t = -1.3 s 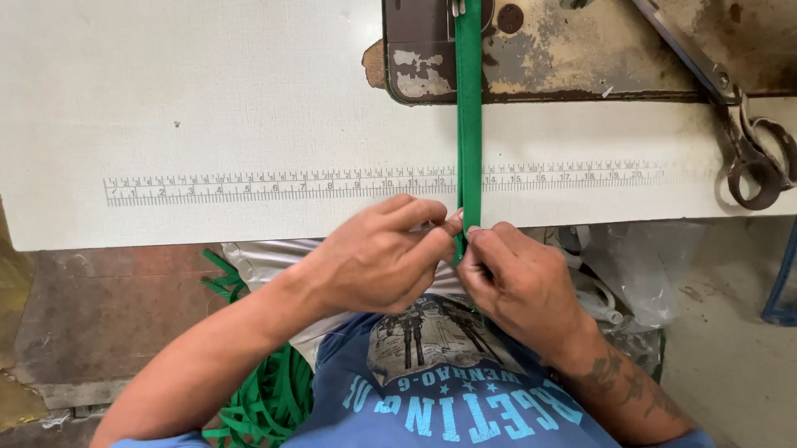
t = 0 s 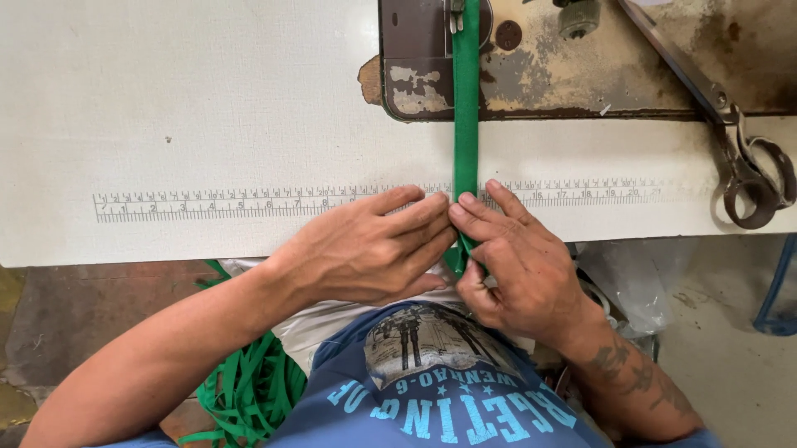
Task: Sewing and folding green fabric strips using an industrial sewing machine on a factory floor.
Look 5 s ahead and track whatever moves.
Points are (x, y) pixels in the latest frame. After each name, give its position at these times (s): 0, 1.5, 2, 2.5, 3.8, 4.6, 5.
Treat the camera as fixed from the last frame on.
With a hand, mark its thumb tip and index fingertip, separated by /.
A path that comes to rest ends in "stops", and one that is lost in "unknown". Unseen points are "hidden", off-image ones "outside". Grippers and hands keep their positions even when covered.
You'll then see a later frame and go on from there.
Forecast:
green fabric strip, folded narrow: (466, 131) (460, 41) (454, 68) (466, 96) outside (463, 46) (461, 59)
green fabric strip, wide: hidden (426, 229) (426, 229) (441, 228) (256, 264) stops
large metal tailor's scissors: (725, 115) (725, 115) (725, 115) (567, 202) hidden (773, 148) (773, 148)
right hand: (473, 254)/(469, 252) (447, 144)/(447, 78) (582, 88)/(618, 44) (600, 233)/(582, 199) unknown

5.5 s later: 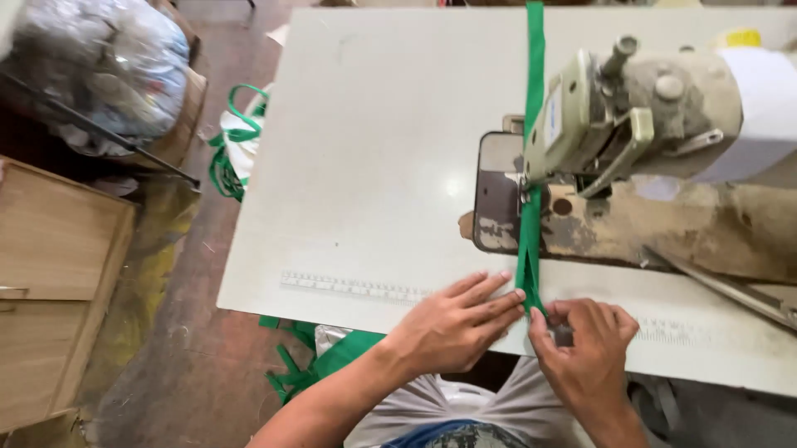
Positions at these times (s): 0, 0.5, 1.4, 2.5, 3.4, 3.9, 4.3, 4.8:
green fabric strip, folded narrow: (530, 205) (529, 196) (528, 227) (531, 227) (535, 223) (537, 213) (531, 119) (532, 205)
left hand: (502, 332)/(525, 308) (503, 332)/(521, 302) (518, 337)/(525, 311) (517, 339)/(526, 306) unknown
right hand: (534, 316)/(547, 316) (529, 312)/(541, 314) (530, 300)/(541, 306) (525, 301)/(533, 307) (522, 301)/(531, 306) (520, 273)/(529, 270) (519, 269)/(524, 264) (528, 264)/(535, 258)

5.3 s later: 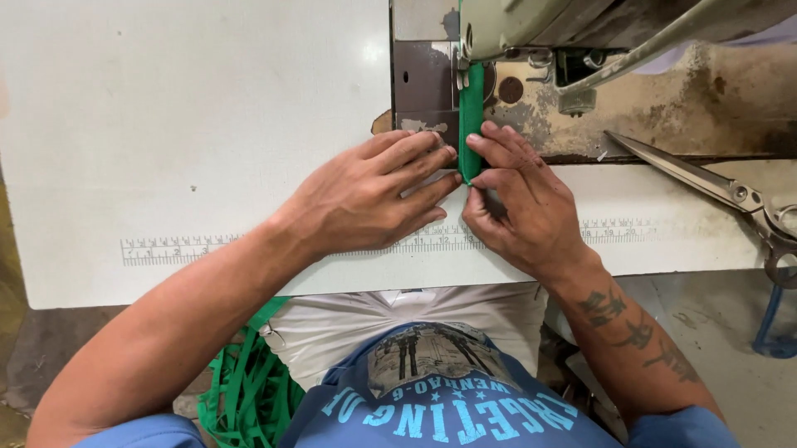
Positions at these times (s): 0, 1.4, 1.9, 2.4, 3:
green fabric strip, folded narrow: (471, 100) (471, 73) (465, 59) (464, 69) (469, 85)
right hand: (471, 179)/(472, 180) (443, 209)/(465, 146) (444, 194)/(462, 126) (464, 125)/(467, 123) (487, 119)/(484, 118)

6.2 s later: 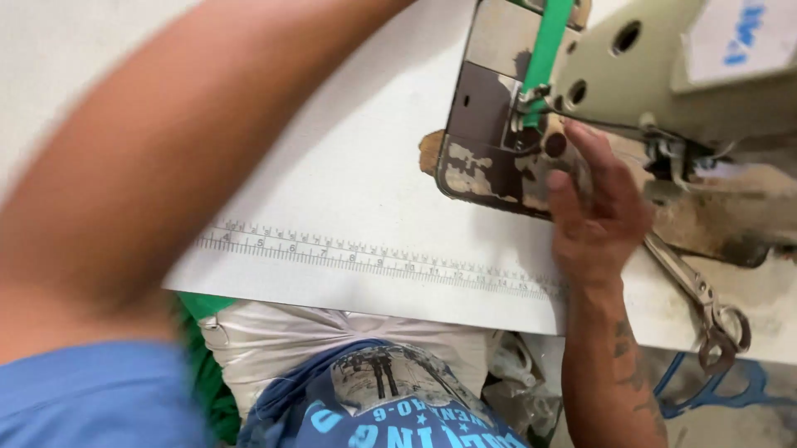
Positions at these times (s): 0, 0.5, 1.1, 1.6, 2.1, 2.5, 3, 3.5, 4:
green fabric strip, wide: (205, 305) (205, 305) (114, 362) (363, 267) (446, 332) (504, 391) (530, 336) (527, 318) (530, 326)

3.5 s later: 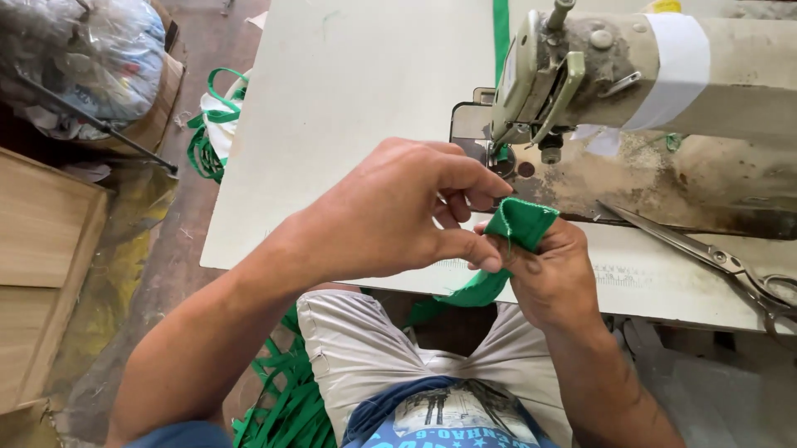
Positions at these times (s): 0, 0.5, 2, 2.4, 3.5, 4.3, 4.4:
green fabric strip, wide: (508, 243) (513, 248) (491, 316) (488, 314) (480, 312) (479, 313) (482, 301)
left hand: (503, 276)/(507, 209) (493, 204)/(497, 222) (469, 270)/(473, 244) (471, 266)/(464, 263) (480, 294)/(475, 278) (481, 282)/(465, 223) (481, 284)/(460, 217)
right hand: (492, 244)/(487, 231) (486, 254)/(482, 250) (479, 322)/(479, 324) (473, 323)/(479, 327) (487, 323)/(486, 299) (482, 318)/(485, 295) (488, 299)/(491, 278)

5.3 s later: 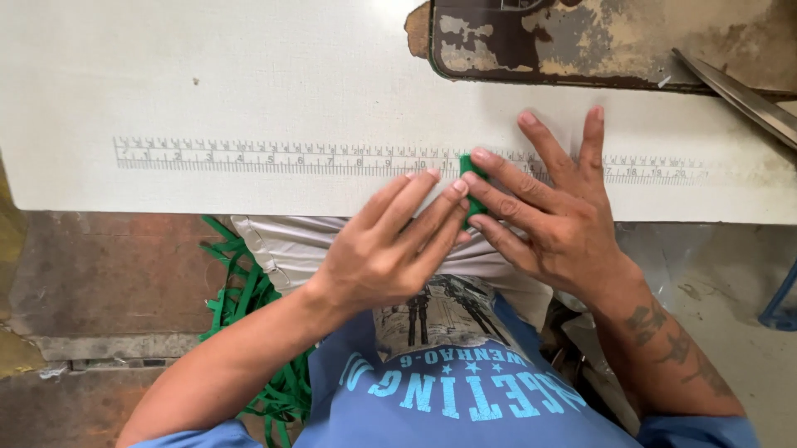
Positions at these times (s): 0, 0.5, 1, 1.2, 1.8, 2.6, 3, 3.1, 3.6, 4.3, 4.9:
green fabric strip, wide: (472, 193) (503, 122) (510, 108) (513, 109) (510, 112) (515, 162) (493, 211) (496, 206) (496, 194) (503, 177) (500, 196)
left hand: (474, 230)/(465, 202) (491, 97)/(499, 59) (503, 51)/(510, 3) (505, 48)/(512, 3) (503, 65)/(513, 17) (473, 161)/(468, 173) (458, 237)/(476, 253) (455, 240)/(478, 238) (493, 250)/(486, 252) (492, 253)/(475, 248) (476, 195)/(506, 155)
right hand: (474, 217)/(462, 176) (497, 105)/(503, 34) (523, 88)/(518, 24) (519, 85)/(519, 14) (524, 55)/(521, 0) (510, 244)/(521, 246) (489, 286)/(514, 298) (492, 288)/(511, 296) (494, 289)/(511, 285) (491, 293)/(502, 295) (493, 290)/(519, 306)

